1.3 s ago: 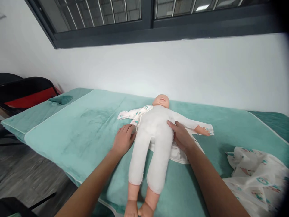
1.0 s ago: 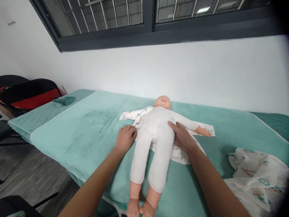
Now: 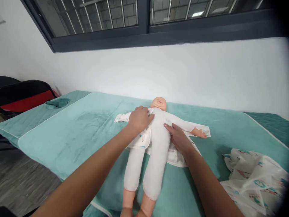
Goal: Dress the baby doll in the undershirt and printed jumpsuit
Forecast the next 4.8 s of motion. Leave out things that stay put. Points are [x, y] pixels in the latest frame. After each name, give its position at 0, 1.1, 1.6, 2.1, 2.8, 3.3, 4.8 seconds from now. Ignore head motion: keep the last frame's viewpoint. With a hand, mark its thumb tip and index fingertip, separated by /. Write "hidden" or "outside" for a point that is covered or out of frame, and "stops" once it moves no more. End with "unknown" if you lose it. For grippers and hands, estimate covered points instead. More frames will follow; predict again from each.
baby doll: [154, 134] [156, 134] [149, 130] [150, 131] [145, 125] [147, 125] [151, 133]
printed baby shirt: [143, 134] [147, 120] [170, 143] [171, 144] [171, 135] [175, 136] [156, 126]
left hand: [151, 114]/[148, 115] [169, 119]/[172, 118] [183, 116]/[186, 115] [176, 115]/[181, 114] [172, 118]/[173, 115] [178, 119]/[178, 113] [153, 108]/[154, 104]
right hand: [164, 124]/[163, 124] [169, 126]/[170, 129] [171, 127]/[167, 120] [174, 126]/[180, 128] [198, 117]/[202, 124] [198, 115]/[197, 120] [160, 142]/[162, 141]

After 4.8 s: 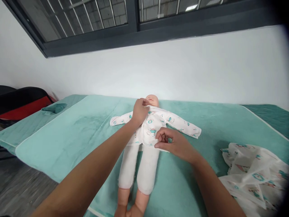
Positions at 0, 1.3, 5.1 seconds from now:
printed baby pants: [256, 178] [256, 178] [266, 174]
left hand: [148, 107]/[148, 103] [136, 119]/[136, 118] [124, 126]/[115, 117]
right hand: [155, 142]/[158, 141] [165, 129]/[165, 124] [219, 164]/[223, 169]

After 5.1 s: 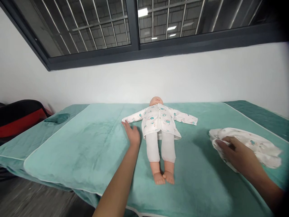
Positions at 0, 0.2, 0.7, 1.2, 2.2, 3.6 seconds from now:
printed baby pants: [248, 145] [187, 137] [166, 133] [162, 150] [164, 159] [156, 166]
left hand: [135, 126]/[126, 119] [142, 130]/[140, 123] [167, 124]/[167, 121] [154, 128]/[158, 124] [148, 123]/[147, 115] [154, 133]/[157, 126]
right hand: [216, 141]/[220, 145] [196, 130]/[195, 133] [170, 109]/[161, 101] [164, 131]/[169, 134] [146, 109]/[147, 113] [161, 119]/[156, 125]

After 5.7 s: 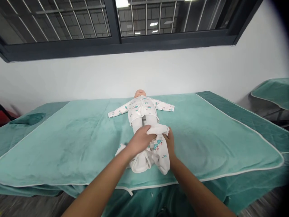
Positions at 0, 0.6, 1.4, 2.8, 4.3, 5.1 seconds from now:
printed baby pants: [151, 152] [143, 135] [141, 137] [141, 138] [149, 151] [147, 152]
left hand: [156, 133]/[156, 134] [145, 118]/[145, 119] [142, 113]/[141, 109] [141, 114]/[142, 115] [139, 143]/[139, 143] [132, 147]/[132, 148]
right hand: [160, 133]/[161, 131] [156, 119]/[155, 118] [142, 120]/[141, 119] [141, 115]/[136, 118] [140, 138]/[145, 136] [140, 138]/[145, 138]

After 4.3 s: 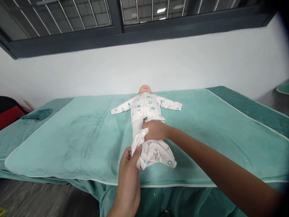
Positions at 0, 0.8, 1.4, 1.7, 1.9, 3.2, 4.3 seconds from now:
printed baby shirt: [145, 106] [145, 106] [145, 106] [145, 106] [145, 106] [145, 106] [125, 109]
printed baby pants: [153, 152] [151, 153] [143, 145] [144, 144] [144, 143] [144, 138] [146, 136]
left hand: [141, 146]/[141, 144] [134, 149]/[134, 148] [130, 121]/[131, 120] [130, 131]/[129, 134] [132, 137]/[131, 146] [125, 117]/[128, 121] [117, 116]/[114, 116]
right hand: [143, 138]/[148, 136] [143, 138]/[148, 139] [141, 132]/[144, 132] [141, 128]/[144, 129] [141, 127]/[144, 129] [143, 127]/[144, 125] [185, 117]/[186, 118]

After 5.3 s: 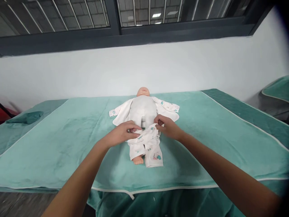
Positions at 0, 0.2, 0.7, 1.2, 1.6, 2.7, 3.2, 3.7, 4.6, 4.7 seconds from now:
printed baby pants: [147, 143] [146, 142] [145, 134] [145, 133] [144, 134] [150, 132] stops
left hand: [140, 135]/[143, 133] [140, 132]/[141, 133] [134, 105]/[134, 106] [133, 107]/[134, 113] [132, 111]/[134, 112] [136, 110]/[138, 108] [134, 111]/[134, 109] [137, 111]/[136, 109] stops
right hand: [157, 125]/[157, 125] [156, 121]/[155, 118] [157, 109]/[153, 109] [154, 106]/[157, 112] [156, 110]/[157, 113] [154, 109]/[154, 109] [154, 109]/[151, 106] stops

